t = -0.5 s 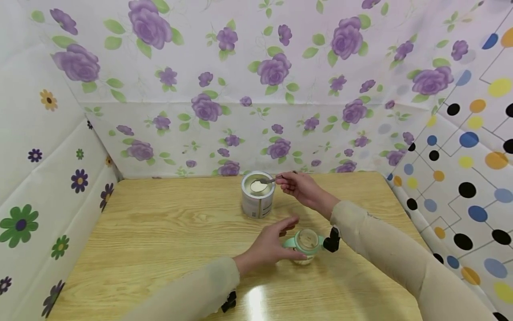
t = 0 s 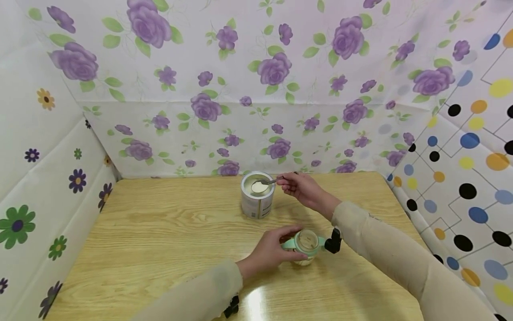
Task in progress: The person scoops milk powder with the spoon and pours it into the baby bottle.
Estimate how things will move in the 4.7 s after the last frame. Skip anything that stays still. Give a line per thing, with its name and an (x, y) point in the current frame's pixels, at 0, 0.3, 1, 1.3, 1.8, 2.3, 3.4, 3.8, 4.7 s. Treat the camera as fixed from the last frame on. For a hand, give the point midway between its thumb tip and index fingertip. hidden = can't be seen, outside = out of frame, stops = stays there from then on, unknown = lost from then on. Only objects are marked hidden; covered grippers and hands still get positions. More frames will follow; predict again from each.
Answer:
metal measuring spoon: (271, 181) (272, 181) (291, 184) (304, 191) (322, 210) (327, 224) (323, 229) stops
right hand: (277, 175) (279, 175) (298, 177) (311, 184) (329, 202) (334, 215) (326, 219) (323, 219) (324, 223)

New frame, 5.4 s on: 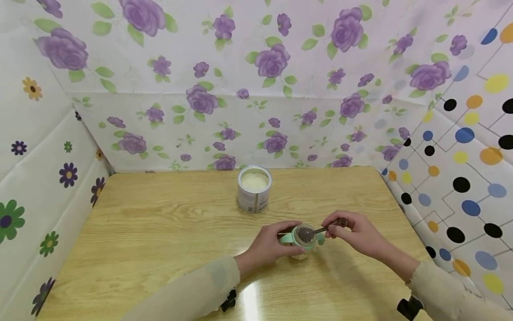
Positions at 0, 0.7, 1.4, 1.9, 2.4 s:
metal measuring spoon: (319, 230) (322, 223) (314, 186) (282, 171) (267, 177)
right hand: (322, 224) (328, 213) (320, 178) (286, 163) (270, 168)

